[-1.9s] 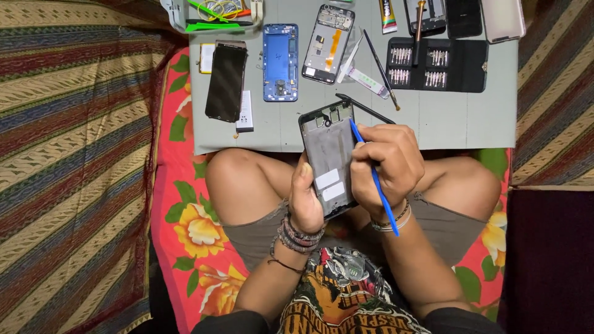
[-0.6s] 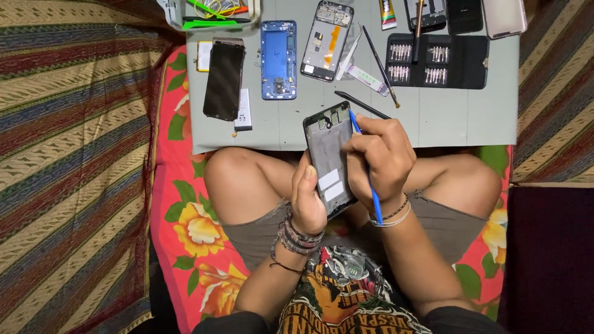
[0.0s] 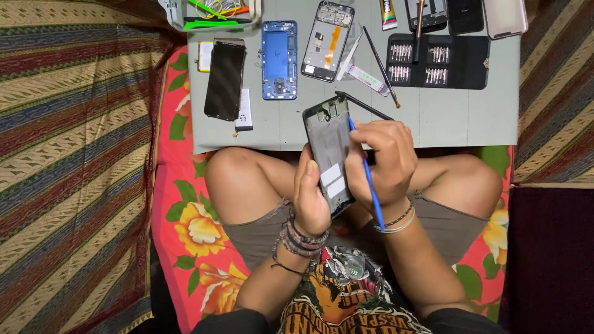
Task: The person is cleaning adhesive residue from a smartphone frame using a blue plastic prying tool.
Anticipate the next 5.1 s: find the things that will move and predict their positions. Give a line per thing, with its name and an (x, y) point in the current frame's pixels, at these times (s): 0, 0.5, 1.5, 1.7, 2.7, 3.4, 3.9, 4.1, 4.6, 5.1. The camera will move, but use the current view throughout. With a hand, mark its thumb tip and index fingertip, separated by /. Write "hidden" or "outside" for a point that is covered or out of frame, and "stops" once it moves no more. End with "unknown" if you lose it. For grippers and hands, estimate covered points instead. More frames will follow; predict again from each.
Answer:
gray phone frame with two white stickers: (330, 156) (341, 159) (344, 157) (346, 156) (337, 161) (334, 159) (340, 162) (335, 157) stops
blue plastic prying tool: (368, 173) (368, 172) (372, 176) (370, 175) (388, 174) (382, 176) (376, 168) (381, 172) (383, 171) (395, 175)
left hand: (312, 163)/(328, 134) (333, 180)/(343, 148) (336, 176)/(347, 142) (338, 176)/(350, 142) (306, 165)/(327, 139) (309, 164)/(323, 136) (320, 161)/(341, 142) (314, 157)/(335, 136) (312, 160)/(332, 136) (301, 160)/(327, 140)
right hand: (357, 133)/(352, 136) (356, 134)/(367, 134) (363, 132)/(366, 136) (361, 131)/(367, 133) (370, 135)/(390, 134) (363, 138)/(379, 139) (366, 130)/(375, 121) (365, 137)/(380, 129) (363, 130)/(370, 126) (373, 134)/(387, 131)

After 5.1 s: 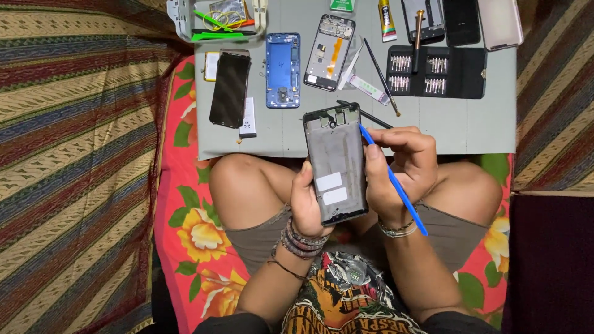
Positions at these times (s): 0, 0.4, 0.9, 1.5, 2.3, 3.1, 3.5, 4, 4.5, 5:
blue plastic prying tool: (394, 180) (388, 192) (386, 190) (387, 189) (383, 186) (382, 185) (387, 176) (385, 184) (380, 180) (387, 173)
left hand: (302, 166)/(328, 147) (302, 173)/(326, 154) (309, 173)/(324, 149) (309, 172)/(326, 152) (312, 175)/(327, 150) (313, 173)/(334, 154) (312, 173)/(332, 149) (309, 172)/(329, 150) (315, 177)/(333, 151) (314, 175)/(330, 148)
right hand: (372, 141)/(386, 138) (373, 143)/(376, 149) (375, 147)/(380, 158) (372, 144)/(374, 155) (368, 145)/(367, 153) (368, 145)/(364, 153) (371, 136)/(371, 147) (371, 142)/(369, 153) (367, 141)/(364, 149) (372, 134)/(380, 143)

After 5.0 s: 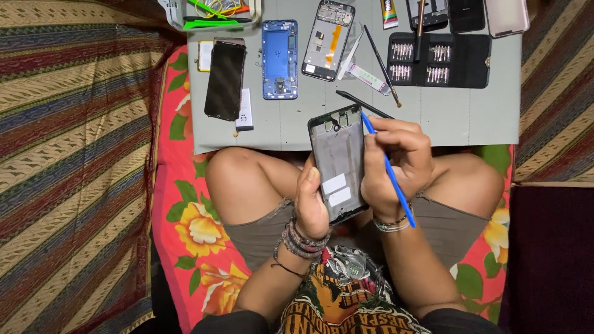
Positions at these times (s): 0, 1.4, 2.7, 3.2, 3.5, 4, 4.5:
blue plastic prying tool: (388, 170) (376, 177) (375, 174) (384, 171) (402, 170) (387, 174) (370, 176)
left hand: (312, 171)/(329, 143) (325, 178)/(338, 145) (320, 176)/(336, 150) (331, 183)/(348, 159) (326, 173)/(343, 142) (319, 175)/(331, 140) (323, 181)/(337, 151)
right hand: (373, 129)/(380, 138) (365, 133)/(361, 139) (360, 129)/(363, 135) (369, 129)/(376, 136) (394, 130)/(409, 134) (369, 135)/(383, 139) (359, 135)/(354, 140)

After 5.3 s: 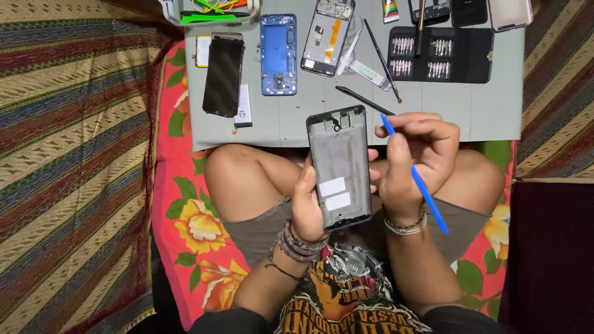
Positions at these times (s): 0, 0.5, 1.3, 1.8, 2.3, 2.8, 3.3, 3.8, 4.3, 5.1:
gray phone frame with two white stickers: (340, 168) (343, 168) (351, 161) (346, 164) (338, 172) (341, 174) (347, 172) (350, 173) (349, 177) (332, 176)
blue plastic prying tool: (414, 173) (381, 175) (416, 157) (415, 164) (403, 179) (390, 179) (387, 178) (396, 179) (404, 176) (393, 175)
left hand: (311, 167)/(332, 139) (326, 180)/(339, 148) (320, 156)/(342, 137) (338, 172)/(339, 132) (326, 180)/(336, 147) (336, 187)/(347, 151) (353, 188)/(357, 141) (347, 189)/(369, 157) (347, 194)/(370, 160) (319, 180)/(344, 159)
right hand: (399, 129)/(414, 133) (368, 129)/(365, 137) (410, 121)/(420, 119) (405, 126)/(414, 125) (384, 136)/(393, 138) (365, 135)/(375, 135) (371, 134)/(384, 136) (388, 134)/(402, 139) (394, 133)/(414, 137) (372, 130)/(359, 118)

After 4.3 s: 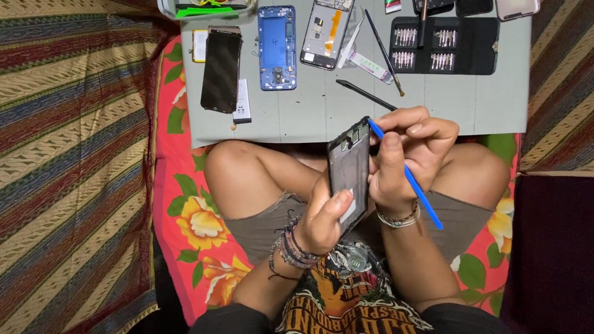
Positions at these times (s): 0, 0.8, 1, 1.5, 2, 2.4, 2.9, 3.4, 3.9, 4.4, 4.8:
gray phone frame with two white stickers: (349, 174) (332, 172) (339, 173) (341, 182) (337, 179) (329, 171) (331, 169) (334, 161) (339, 166) (344, 173) (340, 178)
blue plastic prying tool: (407, 173) (395, 173) (392, 173) (424, 168) (420, 147) (441, 165) (369, 173) (380, 168) (379, 174) (387, 178) (410, 167)
left hand: (347, 192)/(372, 157) (318, 177)/(345, 154) (332, 184)/(352, 161) (322, 174)/(363, 172) (314, 168)/(363, 168) (289, 153)/(353, 153) (301, 144)/(330, 101) (303, 136)/(329, 86) (310, 155)/(335, 95) (320, 172)/(343, 112) (301, 153)/(338, 104)
right hand: (397, 129)/(417, 133) (374, 125)/(360, 113) (364, 129)/(365, 126) (394, 127)/(389, 142) (392, 116)/(410, 102) (454, 138)/(394, 133) (346, 147)/(343, 131) (357, 139)/(358, 125) (357, 138)/(357, 134) (366, 140)/(364, 139) (387, 150)/(385, 134)

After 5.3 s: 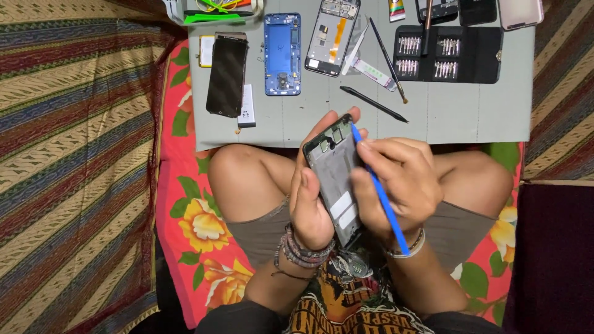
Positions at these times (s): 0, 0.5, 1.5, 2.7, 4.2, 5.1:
blue plastic prying tool: (381, 189) (375, 190) (408, 184) (388, 194) (363, 199) (371, 190)
left hand: (310, 169)/(332, 115) (314, 184)/(330, 127) (297, 163)/(332, 116) (308, 185)/(330, 129) (311, 183)/(313, 123) (329, 188)/(335, 130)
right hand: (352, 168)/(360, 147) (367, 172)/(367, 178) (403, 173)/(396, 179) (378, 179)/(382, 189) (356, 188)/(359, 193) (369, 174)/(363, 186)

